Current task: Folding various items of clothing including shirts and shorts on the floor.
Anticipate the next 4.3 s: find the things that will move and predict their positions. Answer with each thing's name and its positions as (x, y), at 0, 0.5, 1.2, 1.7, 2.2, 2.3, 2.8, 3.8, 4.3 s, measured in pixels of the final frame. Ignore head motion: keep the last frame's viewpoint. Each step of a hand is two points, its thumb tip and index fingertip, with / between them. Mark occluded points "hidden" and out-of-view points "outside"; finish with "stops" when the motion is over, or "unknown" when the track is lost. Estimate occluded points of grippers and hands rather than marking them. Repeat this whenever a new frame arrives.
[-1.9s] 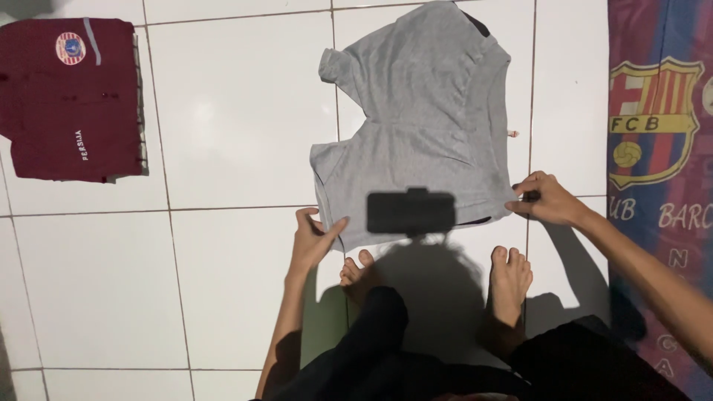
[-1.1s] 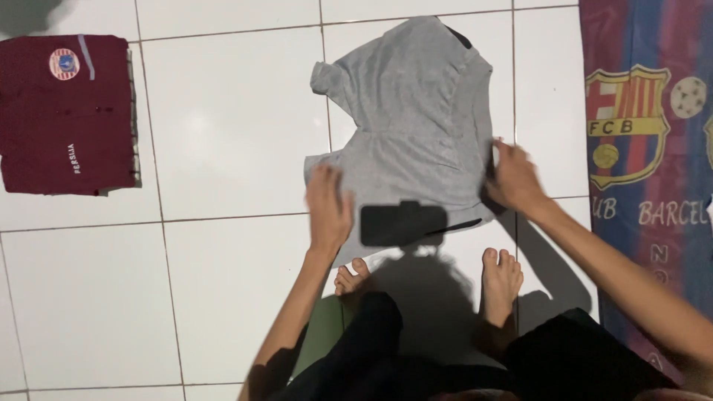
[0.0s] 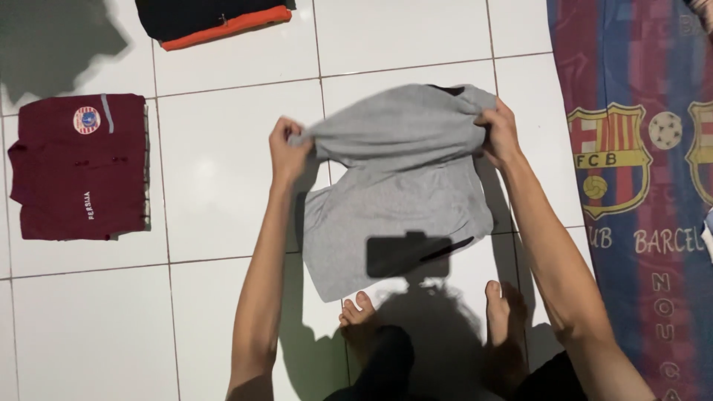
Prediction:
gray drawstring shorts: (401, 178) (401, 188) (386, 188) (379, 182) (377, 179) (377, 177) (372, 194) (390, 206) (390, 206)
left hand: (315, 142)/(300, 134) (330, 127)/(302, 126) (284, 116)/(276, 117) (343, 162)/(325, 133) (300, 117)/(278, 95) (298, 114)/(283, 100) (287, 209)/(282, 203) (370, 242)/(367, 223) (338, 209)/(314, 188)
right hand: (478, 122)/(471, 100) (470, 114)/(462, 105) (448, 103)/(452, 103) (402, 131)/(405, 101) (426, 98)/(427, 64) (427, 96)/(427, 65) (457, 150)/(443, 133) (430, 208)/(419, 199) (428, 190)/(433, 158)

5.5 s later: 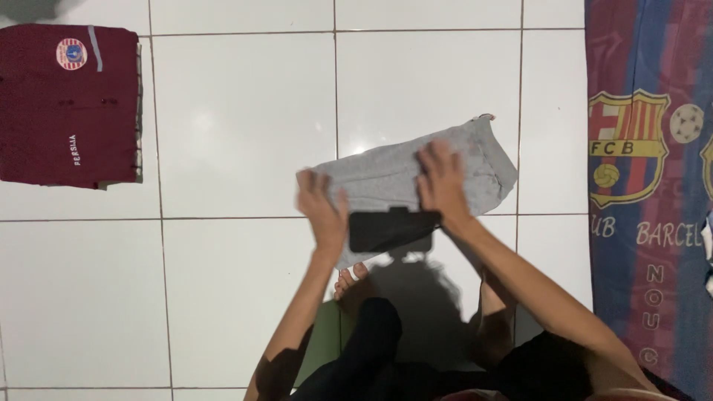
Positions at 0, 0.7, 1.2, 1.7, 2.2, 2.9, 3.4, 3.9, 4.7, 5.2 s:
gray drawstring shorts: (407, 187) (410, 150) (410, 150) (418, 152) (423, 152) (451, 151) (447, 149) (447, 153) stops
left hand: (345, 192)/(317, 170) (392, 168)/(377, 131) (375, 167)/(353, 136) (350, 151)/(316, 147) (360, 147)/(347, 119) (430, 165)/(423, 137) (449, 201)/(434, 162) (457, 217)/(430, 164) (438, 204)/(429, 176) (430, 197)/(393, 170)
right hand: (422, 175)/(428, 147) (414, 115)/(427, 83) (441, 149)/(454, 122) (493, 162)/(531, 153) (484, 166)/(494, 160) (451, 144)/(473, 128) (458, 153)/(502, 120) (459, 188)/(495, 154) (398, 159)/(397, 129) (460, 130)/(481, 94)

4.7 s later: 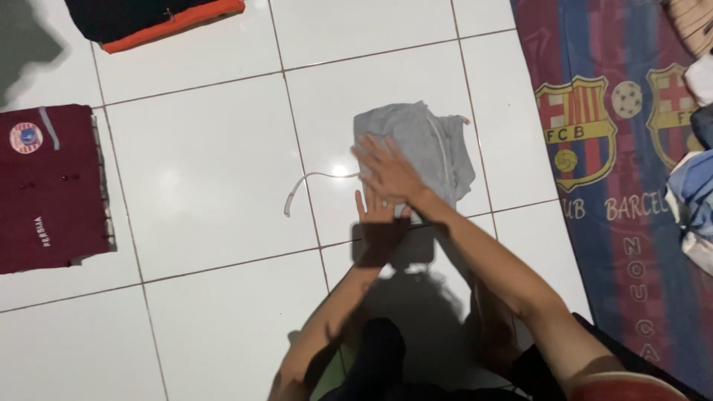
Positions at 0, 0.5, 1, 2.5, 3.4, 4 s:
gray drawstring shorts: (412, 159) (414, 162) (417, 187) (350, 182) (361, 159) (351, 126)
left hand: (408, 210)/(396, 183) (398, 204)/(360, 182) (376, 193)/(367, 197) (322, 161)/(338, 155) (354, 190)/(322, 184) (337, 141)/(297, 139)
right hand: (363, 171)/(359, 142) (420, 135)/(436, 100) (441, 185)/(438, 162) (383, 195)/(370, 161) (406, 174)/(395, 189) (371, 130)/(364, 131)

